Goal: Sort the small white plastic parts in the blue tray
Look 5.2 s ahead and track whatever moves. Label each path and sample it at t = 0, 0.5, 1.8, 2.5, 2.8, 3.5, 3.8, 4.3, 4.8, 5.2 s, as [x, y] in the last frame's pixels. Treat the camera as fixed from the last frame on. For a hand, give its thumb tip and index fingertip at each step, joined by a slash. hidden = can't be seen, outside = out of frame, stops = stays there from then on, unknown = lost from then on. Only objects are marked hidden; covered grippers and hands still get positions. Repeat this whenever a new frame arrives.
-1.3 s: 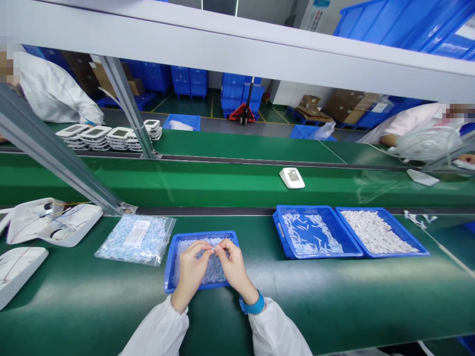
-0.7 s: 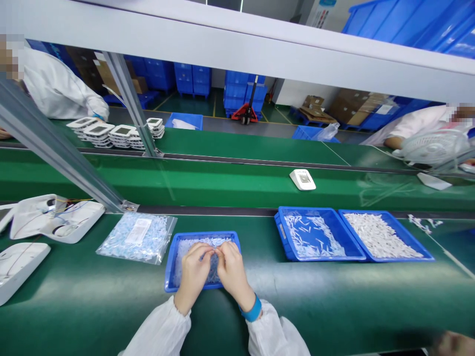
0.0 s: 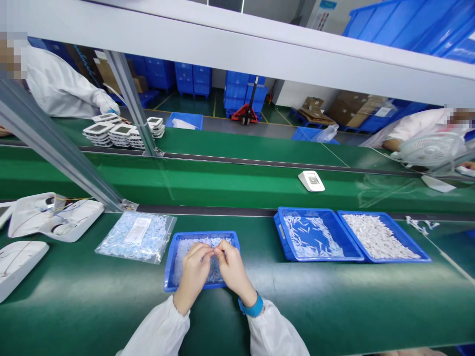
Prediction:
small white plastic part: [215, 250] [218, 247] [216, 252] [220, 246] [220, 247] [220, 249] [220, 251] [304, 248] hidden hidden
left hand: [209, 250]/[215, 253] [213, 251]/[219, 243] [208, 256]/[216, 261] [215, 251]/[221, 251] [214, 250]/[220, 248] [213, 251]/[220, 256] [213, 253]/[221, 259] [202, 260]/[210, 249] [192, 259]/[196, 258] [190, 261]/[197, 260]
right hand: [217, 249]/[216, 257] [221, 244]/[220, 252] [218, 249]/[224, 264] [385, 288]/[382, 299] [311, 264]/[303, 271] [221, 248]/[222, 256] [222, 249]/[223, 257] [298, 242]/[297, 237] [252, 247]/[246, 244] [222, 261]/[219, 266]

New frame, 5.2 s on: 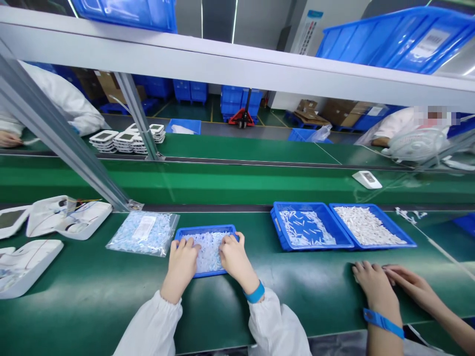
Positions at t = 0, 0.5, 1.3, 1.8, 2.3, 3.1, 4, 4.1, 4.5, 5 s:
small white plastic part: hidden hidden [224, 240] [214, 243] [213, 247] [212, 250] stops
left hand: [194, 251]/[200, 250] [195, 246]/[199, 246] [198, 243]/[201, 242] [208, 248]/[214, 246] [208, 247]/[212, 249] [205, 254]/[212, 257] [208, 251]/[213, 247] [208, 252]/[214, 245] [204, 254]/[211, 258] [203, 258]/[212, 261]
right hand: [223, 250]/[221, 255] [223, 248]/[220, 252] [225, 242]/[219, 240] [218, 244]/[214, 243] [216, 247]/[214, 252] [222, 255]/[215, 258] [218, 248]/[213, 256] [218, 247]/[214, 255] [217, 248]/[214, 257] [266, 250]/[257, 263]

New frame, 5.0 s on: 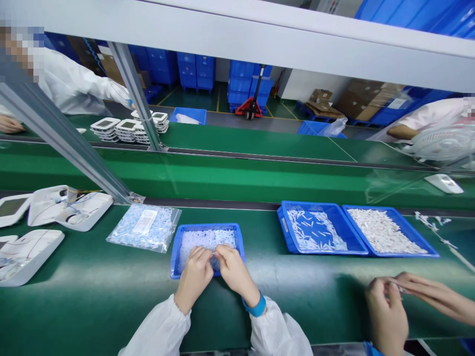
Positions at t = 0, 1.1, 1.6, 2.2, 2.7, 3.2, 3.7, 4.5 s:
small white plastic part: [214, 253] [214, 251] [215, 249] [328, 246] hidden hidden hidden hidden
small white plastic part: hidden hidden hidden hidden hidden hidden [228, 240] [216, 244]
left hand: [204, 259]/[214, 262] [206, 257]/[215, 260] [210, 252]/[216, 254] [211, 251]/[217, 242] [198, 252]/[206, 244] [200, 249]/[204, 253] [200, 243]/[205, 246] [216, 249]/[214, 243]
right hand: [275, 260]/[264, 274] [371, 288]/[359, 274] [223, 261]/[217, 269] [321, 240]/[320, 234] [278, 259]/[275, 249] [321, 279]/[310, 284] [224, 244]/[224, 234] [219, 246]/[216, 245]

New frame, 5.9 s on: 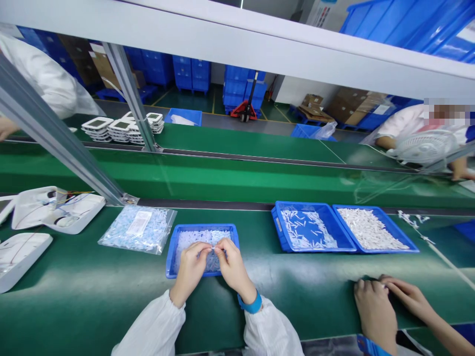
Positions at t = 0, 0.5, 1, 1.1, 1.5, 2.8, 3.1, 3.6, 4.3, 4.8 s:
small white plastic part: [213, 247] [211, 250] [213, 246] [213, 246] [212, 248] [210, 248] [208, 250] [209, 251] [236, 241] [290, 234]
left hand: [208, 247]/[213, 250] [204, 252]/[211, 255] [208, 248]/[214, 250] [209, 248]/[215, 247] [207, 251]/[213, 253] [204, 251]/[212, 245] [203, 249]/[207, 257] [202, 253]/[209, 258] [206, 250]/[211, 241] [198, 249]/[204, 240]
right hand: [218, 248]/[215, 254] [316, 274]/[315, 288] [216, 249]/[214, 253] [216, 247]/[212, 253] [306, 270]/[295, 282] [216, 250]/[208, 260] [215, 252]/[205, 256] [215, 254]/[203, 262] [237, 244]/[235, 243] [286, 237]/[280, 231]

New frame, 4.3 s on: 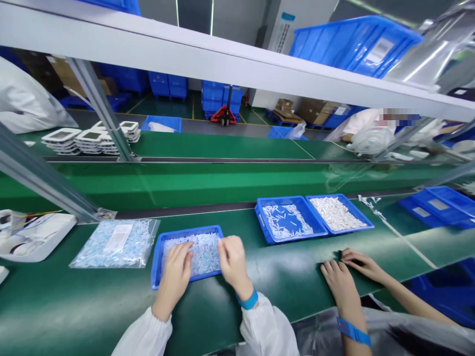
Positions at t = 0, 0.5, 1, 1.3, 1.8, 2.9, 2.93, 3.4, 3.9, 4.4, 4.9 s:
small white plastic part: [220, 240] [268, 226] hidden hidden hidden hidden hidden hidden hidden hidden hidden
left hand: [191, 253]/[196, 244] [183, 254]/[189, 244] [181, 257]/[187, 257] [182, 252]/[188, 250] [189, 249]/[195, 246] [192, 250]/[196, 250] [192, 250]/[197, 250] [193, 252]/[197, 255] stops
right hand: [221, 242]/[220, 242] [265, 230]/[260, 225] [201, 246]/[200, 253] [205, 242]/[201, 246] [197, 242]/[195, 250] [201, 241]/[198, 250] [201, 242]/[198, 251] [199, 246]/[196, 254] [246, 260]/[244, 264] [316, 265]/[322, 278] [261, 258]/[260, 270]

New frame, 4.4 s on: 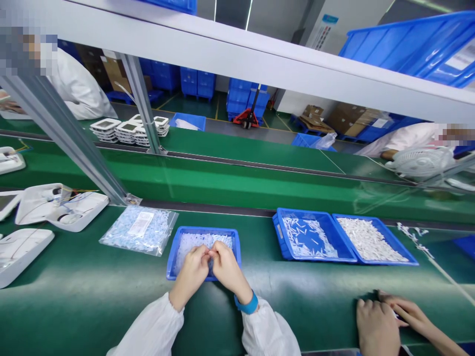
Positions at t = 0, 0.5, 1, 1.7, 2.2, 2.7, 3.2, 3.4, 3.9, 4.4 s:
right hand: [348, 297]/[354, 313] [284, 275]/[282, 288] [219, 247]/[216, 253] [357, 300]/[350, 316] [276, 280]/[274, 290] [215, 253]/[209, 258] [210, 257]/[204, 257] [208, 257]/[203, 254] [279, 270]/[267, 277] [367, 306]/[354, 320]

